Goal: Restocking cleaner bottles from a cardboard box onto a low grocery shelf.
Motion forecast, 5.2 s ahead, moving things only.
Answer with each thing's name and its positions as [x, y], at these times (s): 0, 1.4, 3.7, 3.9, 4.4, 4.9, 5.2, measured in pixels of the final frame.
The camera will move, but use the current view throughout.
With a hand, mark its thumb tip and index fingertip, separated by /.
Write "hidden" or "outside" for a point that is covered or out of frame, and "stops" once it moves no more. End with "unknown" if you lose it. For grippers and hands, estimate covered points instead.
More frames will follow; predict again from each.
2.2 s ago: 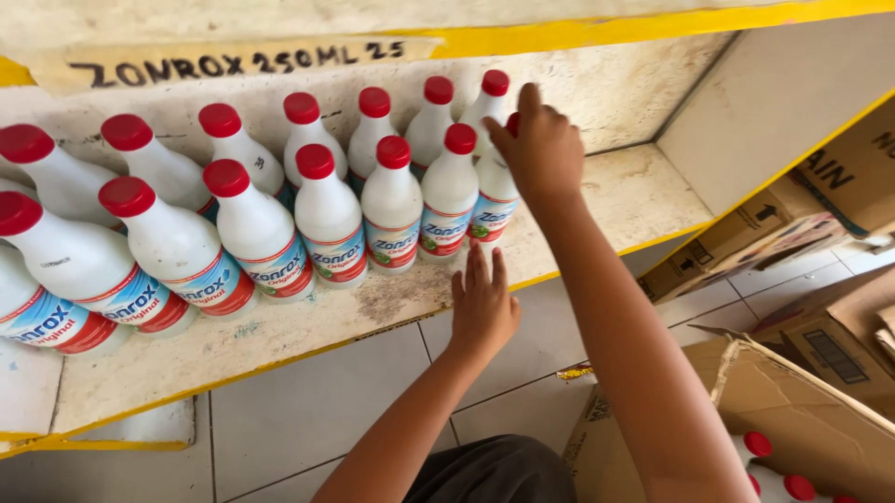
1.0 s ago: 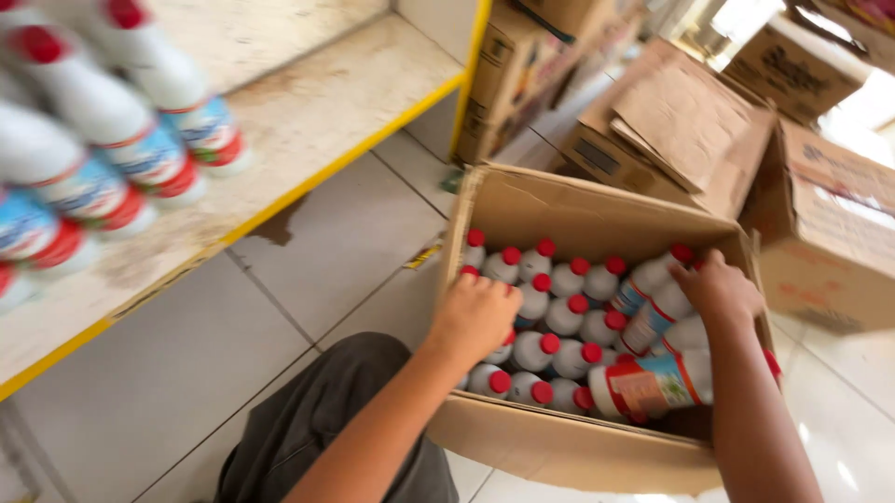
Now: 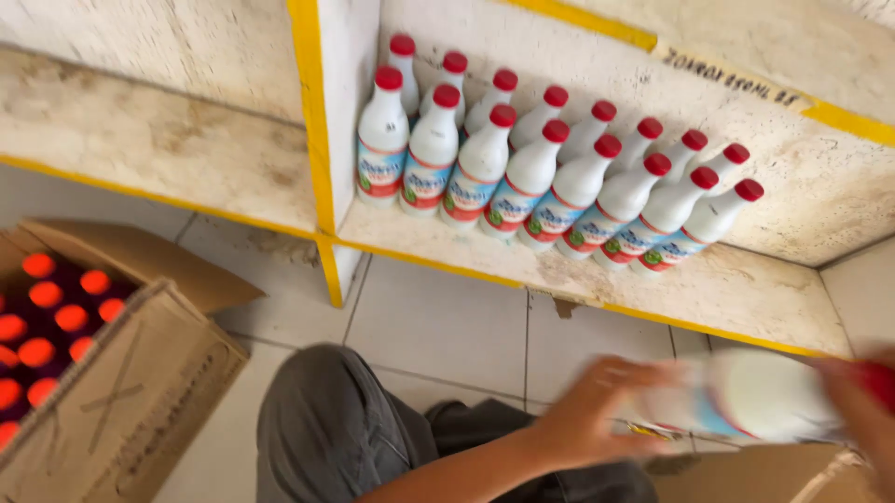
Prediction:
white Zonrox bottle with red cap: [748, 395] [392, 164] [357, 183] stops
white Zonrox bottle with red cap: hidden hidden [816, 407] [594, 280] [426, 200] [412, 198] [398, 196]
left hand: [658, 444]/[658, 383] [421, 276]/[386, 228] [626, 452]/[638, 403] [530, 368]/[521, 311] [456, 321]/[435, 275] [451, 310]/[413, 260] [451, 306]/[410, 257]
right hand: [764, 344]/[787, 346] [391, 149]/[415, 130] [883, 418]/outside [651, 262]/[687, 257] [435, 149]/[481, 166] [433, 174]/[461, 165] [411, 161]/[450, 162]

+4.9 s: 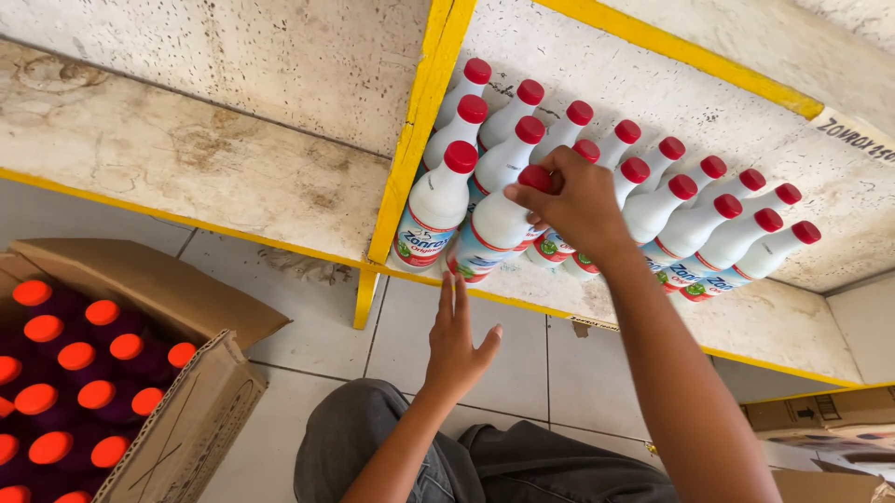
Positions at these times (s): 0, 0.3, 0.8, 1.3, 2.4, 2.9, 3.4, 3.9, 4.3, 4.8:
white Zonrox bottle with red cap: hidden hidden hidden hidden outside outside outside [566, 278] [536, 234] [563, 234]
left hand: [499, 332]/[460, 276] [500, 328]/[457, 274] [499, 327]/[462, 270] [687, 440]/[684, 369] outside outside outside/[805, 465] [542, 342]/[516, 284] [520, 346]/[499, 290] [517, 343]/[508, 285]
right hand: [508, 195]/[535, 184] [484, 179]/[526, 181] [517, 250]/[549, 180] outside outside outside unknown

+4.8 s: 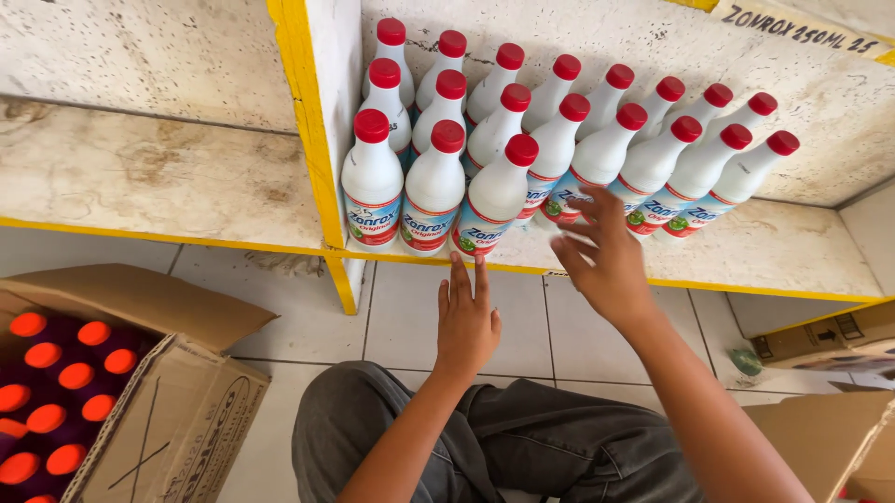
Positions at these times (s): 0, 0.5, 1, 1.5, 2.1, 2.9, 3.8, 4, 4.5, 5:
left hand: [496, 311]/[475, 256] [493, 308]/[468, 257] [502, 304]/[481, 257] [507, 309]/[485, 261] [503, 310]/[493, 277] [503, 308]/[495, 281] [619, 351]/[626, 309] [759, 427]/[787, 389] outside outside
right hand: [553, 244]/[583, 191] [707, 321]/[736, 293] [658, 360]/[662, 353] [655, 379]/[656, 374] [655, 383]/[654, 374] [655, 383]/[653, 374] [861, 434]/[871, 414] outside outside outside

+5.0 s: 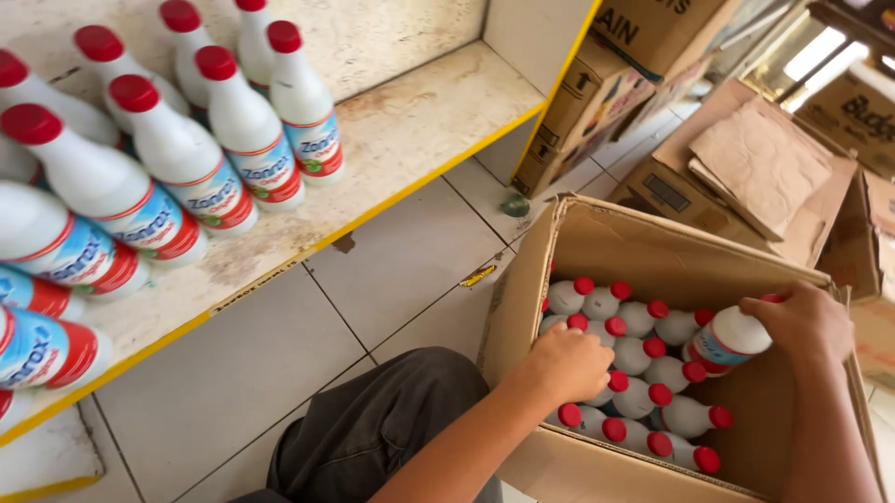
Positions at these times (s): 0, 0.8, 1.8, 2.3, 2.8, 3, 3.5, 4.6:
white Zonrox bottle with red cap: [731, 337] [267, 268] [86, 280] [67, 315] stops
white Zonrox bottle with red cap: hidden hidden hidden hidden [599, 317] [595, 309] [602, 332] [85, 342]
left hand: [604, 379]/[593, 368] [347, 366]/[295, 323] [231, 366]/[142, 341] [330, 342]/[270, 302] [600, 426]/[590, 401] [604, 427]/[579, 400] [598, 418]/[575, 395] [290, 361]/[271, 327]
right hand: [744, 311]/[772, 307] [260, 237]/[251, 185] [30, 275]/outside [467, 233]/[471, 203] [612, 328]/[627, 319] [605, 330]/[615, 313] [624, 332]/[616, 309] [147, 267]/[70, 262]

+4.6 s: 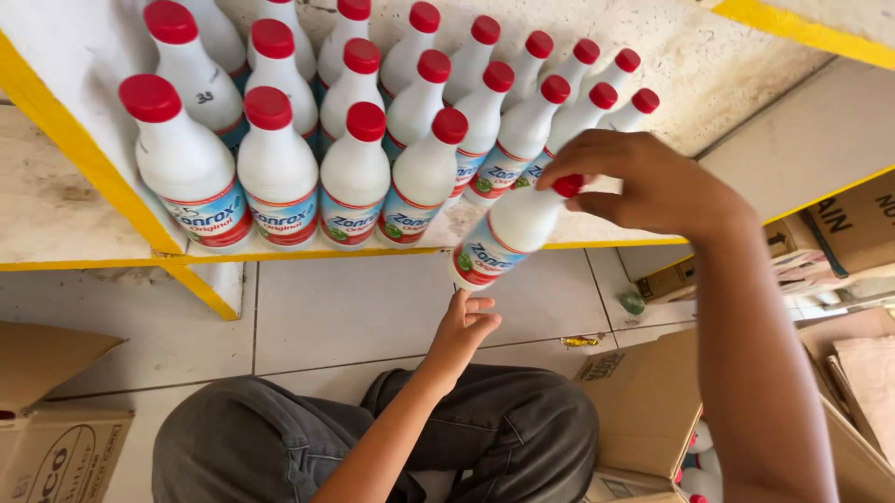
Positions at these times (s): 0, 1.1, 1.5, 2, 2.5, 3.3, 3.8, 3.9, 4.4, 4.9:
white Zonrox bottle with red cap: [512, 231] [461, 179] stops
white Zonrox bottle with red cap: hidden hidden hidden [680, 439] [673, 439] [701, 347] [544, 207] [543, 203] [510, 180] [510, 180]
left hand: [496, 316]/[480, 281] [466, 244]/[464, 250] [466, 231]/[463, 243] [461, 238]/[455, 252] outside/[740, 499] [636, 392]/[611, 315] [522, 311]/[502, 261] [522, 301]/[509, 258] [526, 284]/[515, 249] outside
right hand: [570, 207]/[542, 177] [736, 334]/[748, 298] [832, 423]/[853, 403] [777, 422]/[793, 406] [678, 457]/[684, 440] [799, 332]/[833, 310] [570, 175]/[580, 147] [567, 168]/[575, 141] [659, 271]/[689, 223] [681, 408]/[698, 404]

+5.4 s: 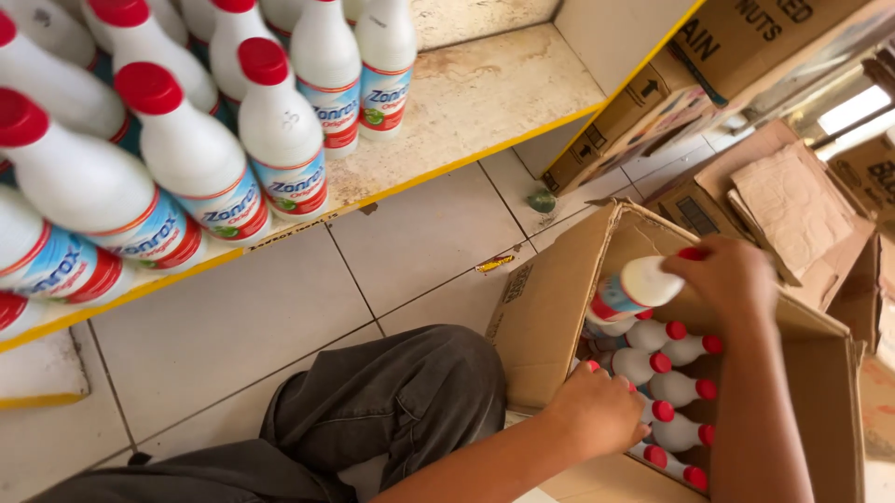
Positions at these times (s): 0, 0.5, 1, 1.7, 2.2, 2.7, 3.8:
white Zonrox bottle with red cap: [639, 286] [619, 198] [377, 159] [347, 123] stops
white Zonrox bottle with red cap: hidden hidden hidden hidden hidden [618, 318] [428, 136]
left hand: [645, 434]/[622, 411] [487, 271]/[491, 241] [314, 242]/[366, 221] [308, 225]/[342, 201] [610, 350]/[613, 303] [623, 406]/[611, 389] [419, 231]/[425, 212]
right hand: [668, 266]/[694, 259] [680, 129]/[685, 93] [407, 109]/[370, 85] [390, 122]/[376, 39] [640, 300]/[642, 280] [636, 309]/[652, 299] [455, 75]/[477, 51]

